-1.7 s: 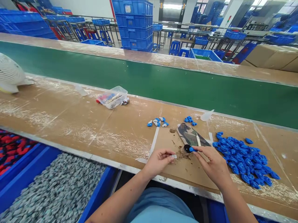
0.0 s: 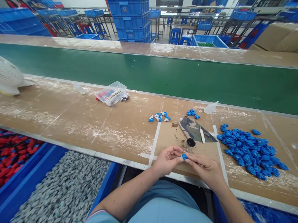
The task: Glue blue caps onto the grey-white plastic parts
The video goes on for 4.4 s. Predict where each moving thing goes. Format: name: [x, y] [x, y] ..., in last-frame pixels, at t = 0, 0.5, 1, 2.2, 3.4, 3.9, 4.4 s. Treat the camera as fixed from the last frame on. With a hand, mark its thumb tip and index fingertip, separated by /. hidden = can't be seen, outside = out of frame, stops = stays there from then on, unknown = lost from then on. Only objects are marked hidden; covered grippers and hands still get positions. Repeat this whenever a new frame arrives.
bunch of blue-capped grey parts: [159, 117] [159, 117] [159, 117] [173, 88] hidden hidden hidden
left hand: [187, 160]/[183, 153] [188, 158]/[182, 166] [185, 156]/[180, 165] [174, 91]/[172, 89] [121, 134]/[115, 130] [93, 158]/[85, 153] [32, 202]/[22, 207]

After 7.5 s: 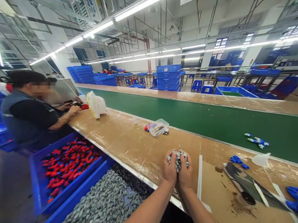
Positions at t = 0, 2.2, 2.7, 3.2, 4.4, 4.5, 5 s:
handful of grey-white plastic parts: [178, 160] hidden hidden hidden [191, 157] [191, 157] hidden
handful of grey-white plastic parts: hidden hidden hidden [97, 214] [174, 154] [175, 154] hidden

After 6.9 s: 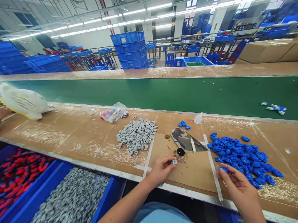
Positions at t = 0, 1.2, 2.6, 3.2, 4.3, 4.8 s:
grey-white plastic part: [175, 162] [173, 163] [171, 163] [174, 169] [169, 130] hidden
blue plastic cap: [224, 170] [181, 152] [177, 162] [176, 167] [171, 128] [162, 122]
left hand: [175, 165]/[176, 160] [177, 167]/[179, 162] [179, 167]/[178, 162] [180, 173]/[180, 165] [170, 130]/[170, 129] [160, 123]/[163, 124]
right hand: [219, 170]/[218, 164] [188, 156]/[185, 152] [182, 165]/[181, 161] [183, 171]/[177, 170] [225, 173]/[223, 169] [221, 176]/[219, 172]

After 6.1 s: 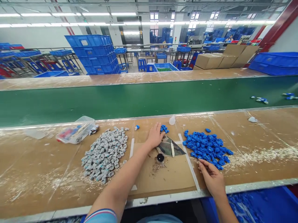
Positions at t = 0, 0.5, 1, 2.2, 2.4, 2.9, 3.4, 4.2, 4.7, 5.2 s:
grey-white plastic part: hidden [127, 163] [129, 163] [158, 169] [158, 170] [159, 177] [159, 175] [144, 136] stops
blue plastic cap: hidden [193, 155] [187, 157] [167, 156] [164, 164] [161, 173] [162, 171] [147, 133] stops
grey-white plastic part: hidden hidden hidden hidden hidden hidden hidden hidden [130, 144] [156, 170]
blue plastic cap: hidden hidden hidden hidden hidden hidden hidden hidden [200, 153] [172, 165]
left hand: [164, 132]/[161, 124] [117, 174]/[121, 168] [128, 166]/[134, 161] [161, 172]/[160, 166] [162, 173]/[159, 166] [163, 177]/[162, 168] [163, 175]/[161, 170] [134, 148]/[137, 142] [129, 149]/[133, 145] [158, 173]/[157, 166]
right hand: [201, 164]/[198, 161] [194, 157]/[194, 154] [187, 160]/[186, 154] [168, 158]/[167, 154] [165, 167]/[164, 162] [164, 174]/[160, 173] [163, 176]/[160, 172] [203, 155]/[203, 154] [197, 156]/[197, 154] [173, 169]/[172, 163]

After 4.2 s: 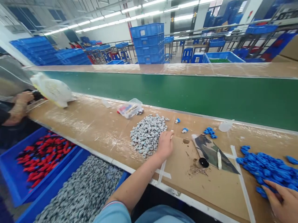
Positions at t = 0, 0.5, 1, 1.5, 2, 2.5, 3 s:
grey-white plastic part: hidden [168, 134] [196, 170] [194, 170] [191, 167] [188, 164] [195, 172]
blue plastic cap: hidden [264, 182] [219, 176] [214, 171] [212, 164] [207, 163] [212, 164]
left hand: [171, 139]/[174, 134] [166, 138]/[170, 136] [200, 176]/[197, 168] [199, 176]/[196, 168] [192, 171]/[193, 166] [192, 165]/[191, 163] [198, 174]/[196, 168]
right hand: [264, 186]/[262, 184] [256, 183]/[255, 180] [221, 182]/[217, 173] [214, 175]/[211, 166] [215, 169]/[211, 162] [212, 166]/[206, 161] [213, 166]/[210, 162]

